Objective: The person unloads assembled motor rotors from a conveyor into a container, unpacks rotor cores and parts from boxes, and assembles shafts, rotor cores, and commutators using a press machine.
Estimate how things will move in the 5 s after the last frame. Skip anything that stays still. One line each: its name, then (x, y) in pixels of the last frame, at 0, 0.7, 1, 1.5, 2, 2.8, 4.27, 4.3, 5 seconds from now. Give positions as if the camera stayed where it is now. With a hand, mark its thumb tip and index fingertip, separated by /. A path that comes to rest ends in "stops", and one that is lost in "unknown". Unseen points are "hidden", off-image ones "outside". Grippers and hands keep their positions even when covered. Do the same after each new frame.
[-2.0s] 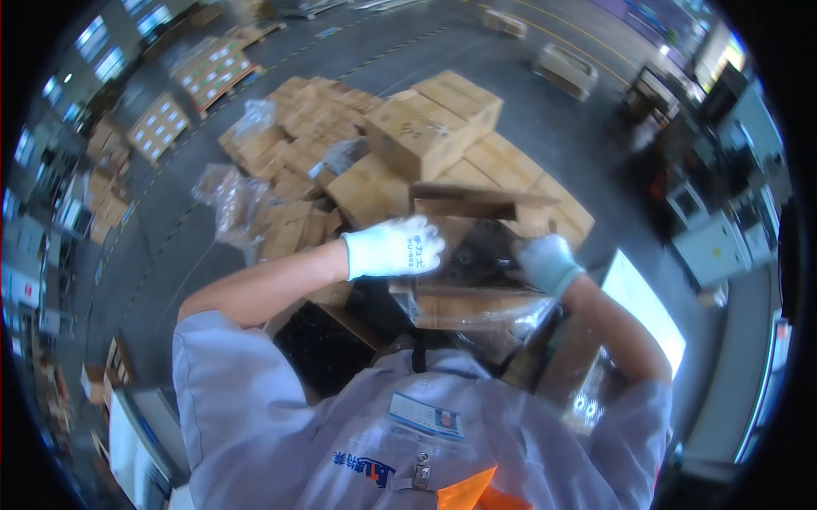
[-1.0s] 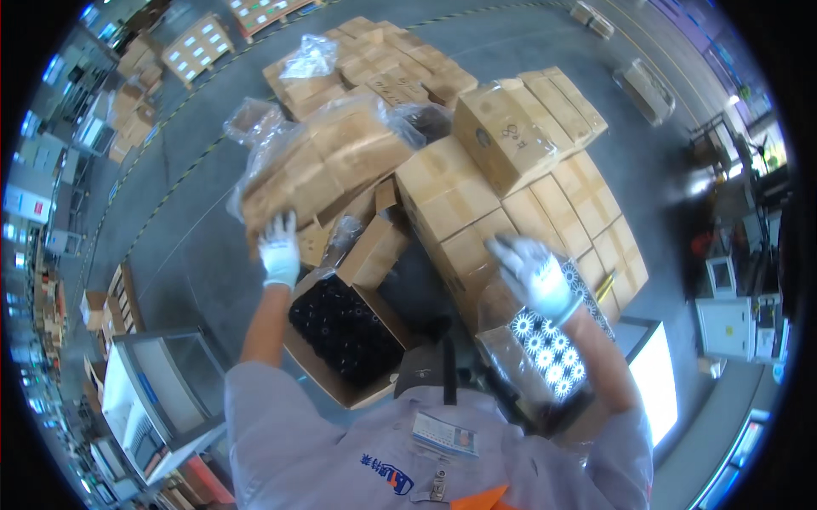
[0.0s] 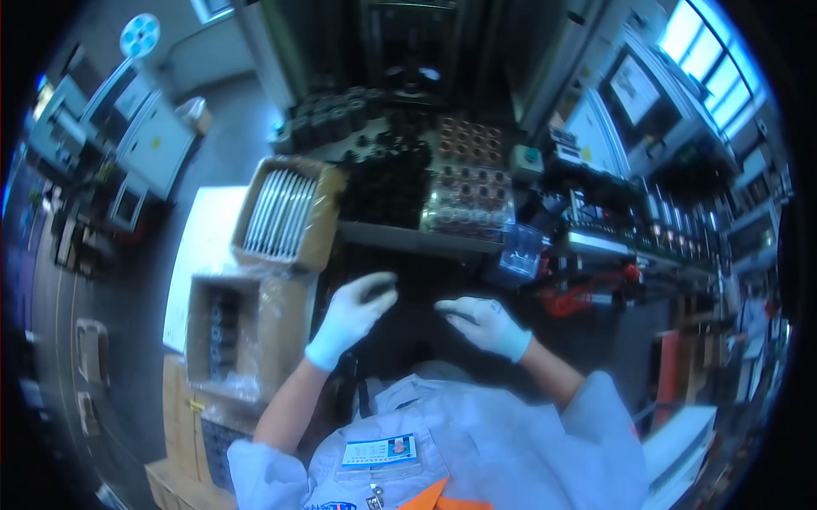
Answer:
assembled motor rotor: (412, 74) (412, 74) (412, 74) (415, 64) (593, 182) (632, 192) (557, 145) (557, 145) hidden
copper commutator: hidden (466, 189) (405, 141) (369, 121) (399, 84) hidden hidden hidden hidden
left hand: (391, 296)/(389, 277) (468, 200)/(465, 191) (400, 141)/(403, 146) (368, 122)/(362, 121) (399, 88)/(399, 84) (388, 91)/(382, 81) (312, 142)/(314, 125) (312, 142)/(314, 126) (310, 146)/(301, 132)
right hand: (450, 323)/(438, 308) (488, 193)/(486, 181) (418, 98)/(439, 79) (402, 66)/(417, 64) (580, 187)/(597, 189) (621, 193)/(638, 185) (353, 146)/(347, 142) (354, 136)/(348, 131) (422, 59)/(419, 52)

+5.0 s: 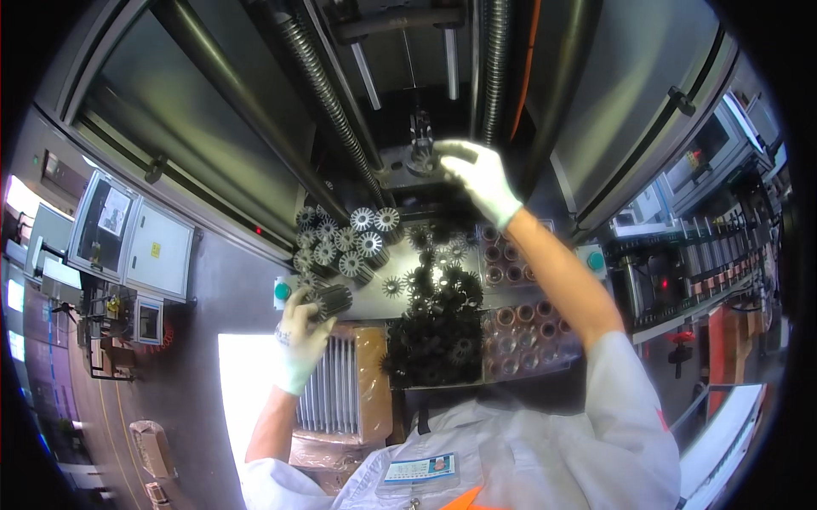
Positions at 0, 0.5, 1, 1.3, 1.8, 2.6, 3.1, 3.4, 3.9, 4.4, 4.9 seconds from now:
slotted steel rotor core: (331, 301) (370, 256) (412, 121) (421, 122) (424, 157) stops
black plastic end insulator: (435, 156) (427, 142) hidden hidden hidden hidden hidden hidden hidden hidden hidden
black plastic end insulator: hidden hidden hidden hidden (386, 263) (446, 170) (417, 136) (424, 144) stops
steel shaft: hidden hidden hidden hidden hidden (319, 365) (323, 374) (351, 242) (396, 88) (431, 72) hidden
left hand: (334, 323)/(317, 311) (373, 278)/(357, 265) (417, 140)/(406, 122) (418, 131)/(414, 114) (395, 223)/(387, 207) (331, 362)/(320, 354) (332, 393)/(332, 392) (372, 265)/(366, 261) (408, 67)/(405, 92) (448, 109)/(423, 85) (534, 344)/(539, 331)
right hand: (445, 163)/(435, 147) (441, 139)/(433, 126) (480, 271)/(474, 258) (475, 275)/(467, 264) (395, 287)/(392, 283) (444, 168)/(437, 157) (429, 133)/(417, 122) (451, 156)/(426, 137) (577, 310)/(571, 295) (632, 264)/(635, 240) (589, 310)/(585, 296)

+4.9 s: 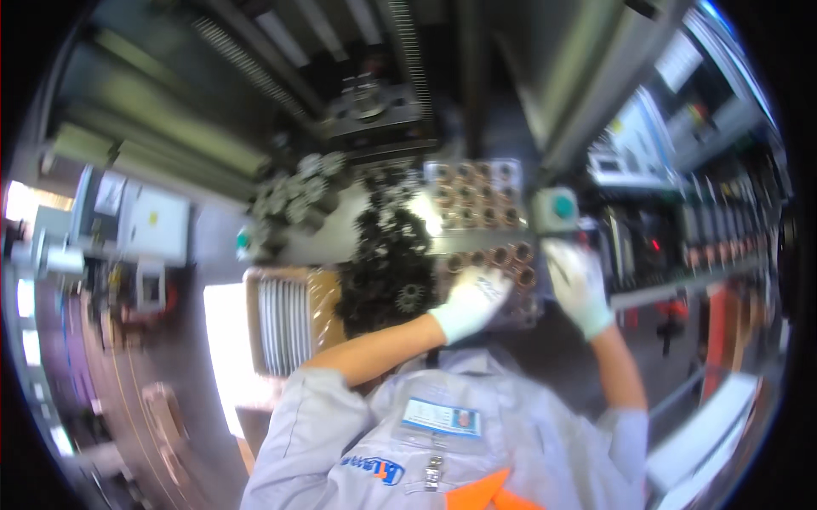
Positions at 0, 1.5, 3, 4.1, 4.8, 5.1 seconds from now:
copper commutator: (495, 274) (330, 484) (309, 463) (300, 465) (288, 449) (323, 413)
bunch of steel rotor cores: hidden (328, 460) (275, 291) hidden hidden hidden
bunch of steel rotor cores: hidden hidden (318, 435) (324, 432) (247, 381) (278, 269)
left hand: (494, 298)/(499, 284) (341, 482)/(328, 490) (316, 466)/(311, 468) (306, 466)/(300, 470) (290, 452)/(286, 450) (329, 418)/(323, 420)
right hand: (554, 265)/(548, 248) (331, 460)/(335, 466) (289, 287)/(265, 277) (326, 426)/(330, 428) (259, 368)/(240, 384) (277, 255)/(261, 268)

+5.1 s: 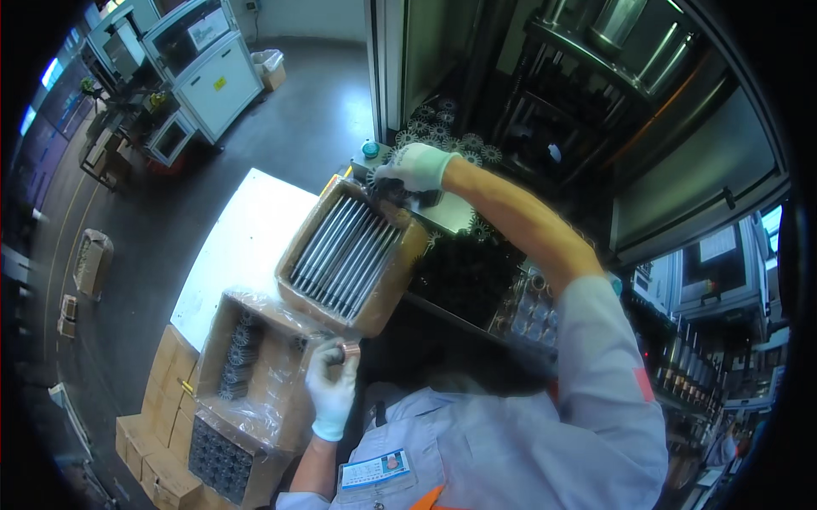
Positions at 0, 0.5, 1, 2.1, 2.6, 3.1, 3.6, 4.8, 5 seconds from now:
copper commutator: (350, 349) (378, 339) (399, 231) (477, 192) (524, 145) (523, 148) (521, 151) hidden hidden
bunch of steel rotor cores: (398, 191) (420, 188) (417, 178) hidden hidden hidden hidden hidden hidden
assembled motor rotor: hidden hidden hidden (558, 127) (663, 321) (661, 340) (656, 317) hidden hidden
slotted steel rotor core: hidden hidden hidden hidden hidden hidden hidden (470, 187) (477, 172)
black plastic end insulator: hidden hidden hidden hidden hidden hidden hidden (561, 196) (569, 126)
left hand: (354, 357)/(344, 357) (381, 344)/(372, 342) (401, 242)/(392, 237) (476, 195)/(471, 189) (526, 153)/(525, 147) (528, 164)/(515, 154) (513, 163)/(516, 144) (456, 206)/(463, 188) (462, 192)/(457, 171)
right hand: (406, 180)/(378, 179) (419, 174)/(410, 177) (419, 196)/(418, 189) (528, 139)/(535, 139) (641, 326)/(653, 334) (650, 340)/(662, 344) (538, 246)/(540, 230) (564, 203)/(561, 189) (572, 130)/(569, 116)

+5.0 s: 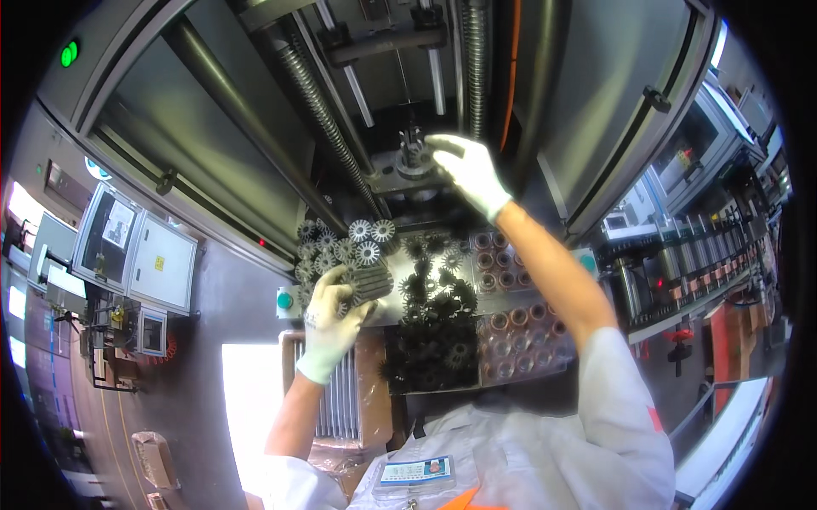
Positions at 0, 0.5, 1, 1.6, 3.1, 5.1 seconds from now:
slotted steel rotor core: (368, 283) (387, 218) (411, 141) (420, 167) stops
black plastic end insulator: hidden hidden hidden (447, 267) (415, 150) (421, 157)
left hand: (368, 307)/(351, 294) (384, 235)/(364, 223) (413, 150)/(404, 134) (374, 273)/(365, 266) (328, 392)/(329, 384) (547, 342)/(549, 332)
right hand: (437, 156)/(426, 141) (436, 159)/(439, 143) (437, 275)/(434, 254) (452, 269)/(454, 266) (436, 156)/(418, 142) (561, 353)/(566, 332)

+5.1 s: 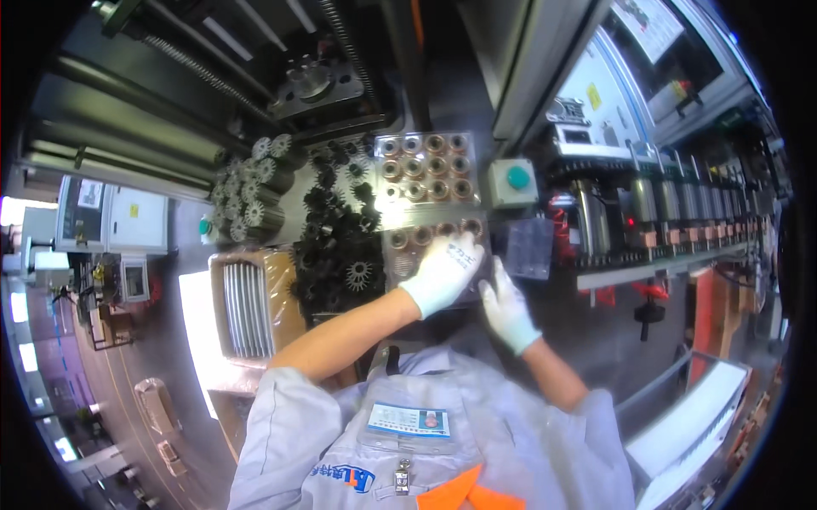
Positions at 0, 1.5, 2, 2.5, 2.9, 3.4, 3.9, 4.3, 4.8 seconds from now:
copper commutator: (470, 233) (289, 448) (290, 446) (289, 447) (289, 445) (290, 445) (247, 443) (308, 347) (313, 289)
slotted steel rotor core: hidden (251, 416) (251, 416) (251, 416) (248, 419) (251, 426) (240, 436) (243, 440) hidden
left hand: (467, 270)/(470, 257) (297, 451)/(289, 453) (299, 447)/(290, 448) (298, 448)/(289, 449) (298, 448)/(289, 448) (298, 448)/(290, 449) (252, 448)/(252, 443) (303, 357)/(310, 348) (307, 301)/(314, 290)
right hand: (486, 284)/(497, 259) (284, 384)/(285, 380) (272, 411)/(258, 407) (262, 417)/(238, 414) (277, 415)/(255, 407) (271, 414)/(263, 410) (268, 425)/(255, 417) (307, 226)/(309, 203) (311, 115)/(338, 77)

